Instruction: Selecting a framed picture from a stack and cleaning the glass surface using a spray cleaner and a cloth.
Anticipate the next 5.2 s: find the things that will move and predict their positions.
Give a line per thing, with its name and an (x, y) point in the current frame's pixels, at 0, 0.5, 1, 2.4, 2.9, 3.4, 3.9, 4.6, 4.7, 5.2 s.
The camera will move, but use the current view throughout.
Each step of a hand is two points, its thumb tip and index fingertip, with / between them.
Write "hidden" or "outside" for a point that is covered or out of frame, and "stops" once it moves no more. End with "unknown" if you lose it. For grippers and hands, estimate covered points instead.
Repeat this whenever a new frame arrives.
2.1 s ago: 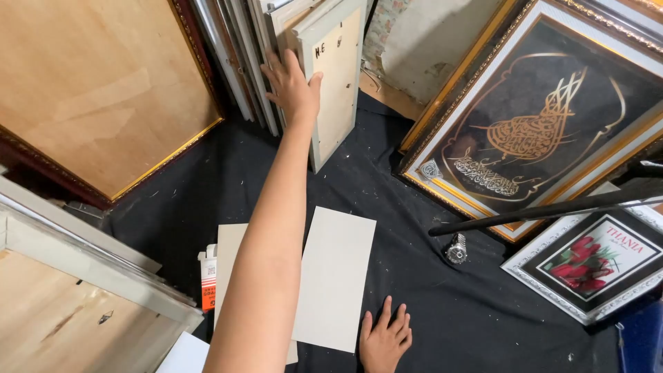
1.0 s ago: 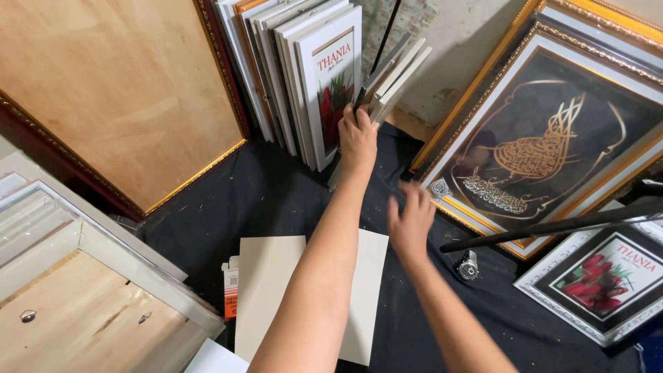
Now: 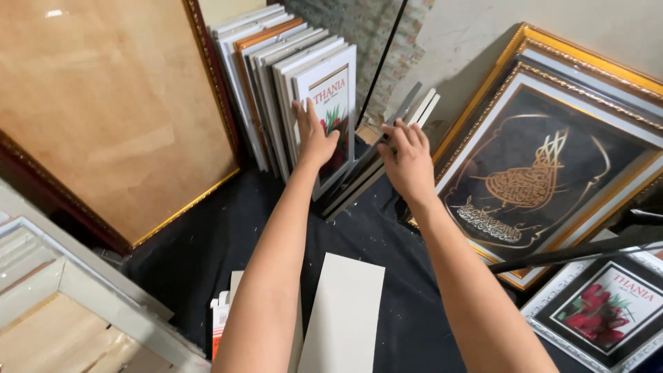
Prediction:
white picture frame with tulip print: (329, 119) (360, 135) (367, 146) (372, 158) (376, 167) stops
beige picture frame with marked backing: (383, 166) (388, 175) (380, 175) (378, 185) stops
beige picture frame: (377, 163) (385, 169) (378, 167) (376, 177) (378, 185) stops
black picture frame: (371, 155) (382, 158) (372, 160) (374, 170) (376, 178) stops
beige picture frame with wooden backing: (292, 109) (292, 109) (292, 109) (354, 151) stops
white picture frame with tulip print: hidden (288, 122) (288, 122) (288, 122) (288, 122) (296, 118) (319, 115) (317, 114) (315, 114) (309, 112)
beige picture frame: hidden hidden hidden (240, 126) (240, 126) (240, 126) (240, 126) (267, 104) stops
left hand: (336, 134)/(306, 100) (346, 122)/(335, 110) (357, 151)/(364, 140) (353, 163)/(356, 156) (357, 188)/(364, 163) (318, 148)/(304, 121) (322, 138)/(313, 112) (330, 133)/(310, 112) (331, 132)/(310, 115) (326, 126)/(298, 105)
right hand: (378, 145)/(385, 129) (388, 150)/(394, 138) (381, 145)/(383, 118) (389, 157)/(389, 132) (403, 169)/(399, 146) (403, 168)/(399, 146) stops

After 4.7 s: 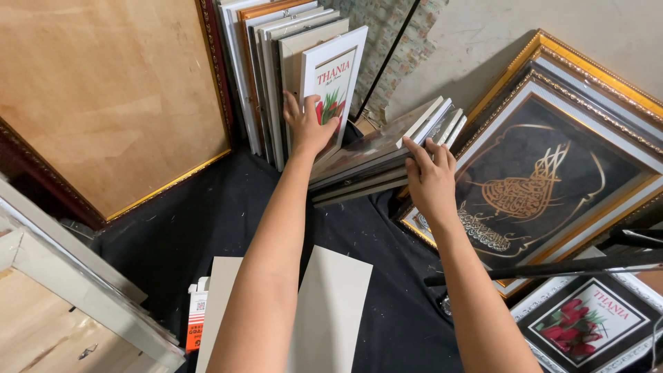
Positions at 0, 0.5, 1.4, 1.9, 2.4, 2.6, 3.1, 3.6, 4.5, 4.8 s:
white picture frame with tulip print: (383, 160) (382, 159) (384, 159) (385, 159) (393, 163) (394, 164) (396, 176) (402, 177) (409, 184) (415, 177)
beige picture frame with marked backing: (385, 186) (385, 186) (387, 186) (388, 184) (391, 192) (392, 193) (392, 205) (394, 207) (399, 208) (402, 205)
beige picture frame: (383, 179) (383, 178) (385, 178) (387, 176) (391, 182) (392, 184) (392, 195) (393, 199) (399, 199) (402, 197)
black picture frame: (382, 171) (382, 171) (384, 170) (385, 168) (390, 174) (391, 176) (393, 186) (396, 190) (404, 192) (407, 189)
beige picture frame with wooden backing: (375, 146) (374, 147) (376, 146) (382, 145) (388, 158) (392, 159) (390, 171) (381, 177) stops
white picture frame with tulip print: (331, 98) (323, 96) (333, 99) (357, 138) (370, 145) (376, 146) (359, 172) (352, 175) (359, 174) (365, 169)
beige picture frame: (293, 78) (288, 82) (301, 80) (343, 135) (356, 135) (360, 136) (333, 159) (327, 161) (341, 158) (352, 151)
left hand: (338, 121)/(318, 100) (334, 113)/(307, 88) (337, 117)/(318, 92) (356, 159)/(366, 151) (368, 135)/(378, 122) (380, 143)/(384, 128) (379, 168)/(394, 153) (386, 179)/(394, 163) (395, 173)/(433, 163) (412, 183)/(420, 164)
right hand: (411, 162)/(407, 140) (410, 160)/(408, 140) (409, 159)/(407, 138) (412, 156)/(407, 134) (417, 169)/(412, 149) (418, 170)/(413, 152) (429, 183)/(424, 166) (435, 188)/(429, 171) (428, 191)/(443, 186) (429, 190)/(436, 180)

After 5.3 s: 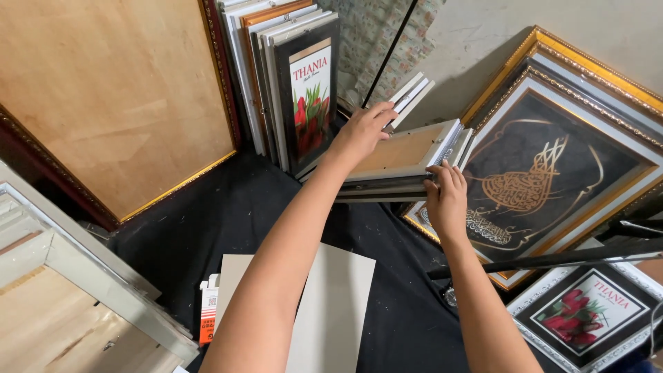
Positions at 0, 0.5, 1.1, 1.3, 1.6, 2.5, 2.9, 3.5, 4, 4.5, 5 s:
white picture frame with tulip print: (399, 174) (405, 129) (380, 107) (386, 98) (382, 99) (382, 98) (385, 95) (354, 108) (347, 106) (364, 104) (308, 137)
beige picture frame with marked backing: (399, 198) (393, 180) (385, 173) (385, 172) (389, 172) (397, 173) (384, 157) stops
beige picture frame: (399, 191) (394, 171) (389, 152) (389, 150) (391, 146) (391, 145) (375, 136) (380, 140) (383, 137) (379, 140) (375, 141)
black picture frame: (399, 183) (397, 155) (390, 129) (385, 121) (387, 116) (389, 115) (391, 103) (374, 134) (374, 129) (373, 133) (369, 135)
beige picture frame with wooden backing: (394, 153) (395, 108) (375, 94) (377, 91) (377, 90) (375, 90) (378, 89) (339, 93) (315, 96) (329, 99) (329, 99)
white picture frame with tulip print: (378, 122) (382, 108) (368, 90) (371, 87) (370, 86) (369, 87) (371, 86) (331, 88) (302, 90) (294, 107) hidden
beige picture frame: (371, 119) (374, 103) (362, 85) (365, 82) (363, 82) (360, 85) (363, 83) (322, 83) (292, 89) (287, 105) hidden
left hand: (388, 137)/(395, 120) (389, 139)/(399, 115) (368, 113)/(384, 101) (389, 111)/(386, 102) (390, 117)/(383, 104) (396, 126)/(383, 105) (386, 105)/(385, 101) (343, 83)/(346, 63) (329, 87)/(329, 62) (349, 128)/(341, 132) (288, 178)/(285, 178)
right hand: (427, 181)/(430, 171) (411, 157)/(405, 133) (408, 143)/(408, 124) (407, 145)/(395, 121) (402, 151)/(413, 136) (400, 160)/(418, 138) (383, 141)/(388, 108) (386, 141)/(392, 114) (383, 135)/(388, 107) stops

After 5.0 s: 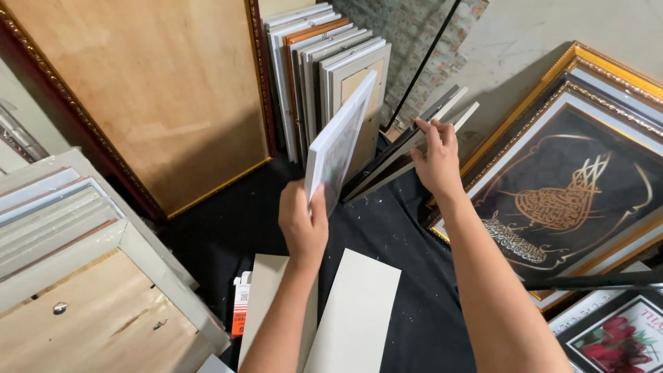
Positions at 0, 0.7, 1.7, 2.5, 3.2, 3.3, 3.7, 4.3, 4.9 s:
white picture frame with tulip print: (340, 145) (278, 257) (323, 265) outside outside outside outside outside outside
beige picture frame with marked backing: (409, 166) (394, 146) (362, 159) stops
beige picture frame: (404, 151) (370, 137) (341, 148) hidden hidden hidden hidden hidden hidden
black picture frame: (398, 145) (362, 129) (334, 145) hidden hidden hidden hidden hidden hidden
left hand: (319, 184)/(316, 183) (253, 297)/(249, 285) (273, 295)/(269, 278) outside outside outside outside outside outside
right hand: (413, 148)/(418, 122) (382, 118)/(384, 91) (409, 330)/(398, 324) outside outside outside outside outside outside

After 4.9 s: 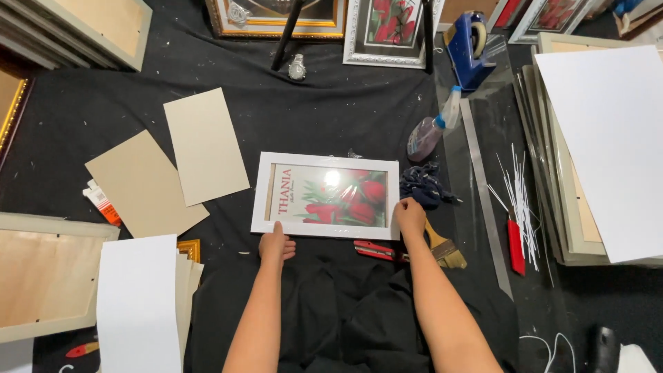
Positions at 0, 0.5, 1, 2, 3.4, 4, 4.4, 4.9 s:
paintbrush with red-tipped handle: (442, 247) (442, 247) (442, 247) (439, 212) (347, 169) (301, 200) (270, 226) (427, 202)
dark navy cloth: (425, 186) (425, 185) (437, 192) (430, 191) stops
left hand: (278, 222)/(287, 239) (269, 233)/(242, 212) (274, 250)/(249, 207) (270, 249)/(248, 219) (274, 251)/(247, 203) (273, 251)/(247, 204) (261, 252)/(245, 202) (273, 249)/(247, 202)
right hand: (398, 205)/(399, 204) (425, 201)/(424, 195) (422, 195)/(428, 175) (432, 218)/(437, 216) (354, 168)/(360, 170) (307, 199)/(309, 195) (272, 236)/(272, 228) (428, 223)/(423, 214)

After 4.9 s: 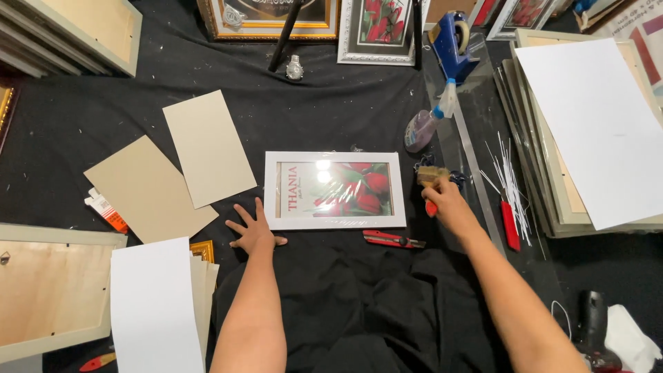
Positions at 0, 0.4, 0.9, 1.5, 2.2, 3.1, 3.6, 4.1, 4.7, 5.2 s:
paintbrush with red-tipped handle: (432, 184) (431, 199) (431, 199) (431, 199) (431, 199) (435, 204) (428, 226) stops
spray bottle with blue nozzle: (426, 125) (426, 125) (417, 169) (375, 237) (418, 128) (423, 122) stops
dark navy cloth: (440, 176) (440, 176) (440, 176) (440, 176) (440, 176) (440, 176) (427, 174) (386, 187) (418, 204) (444, 200)
right hand: (431, 206)/(426, 198) (435, 145)/(448, 125) (407, 123)/(414, 130) (342, 207)/(352, 208) (422, 107)/(441, 100) (428, 214)/(443, 199) (434, 186)/(428, 170) (408, 192)/(396, 177) (460, 201)/(455, 194) (493, 198)/(488, 186)

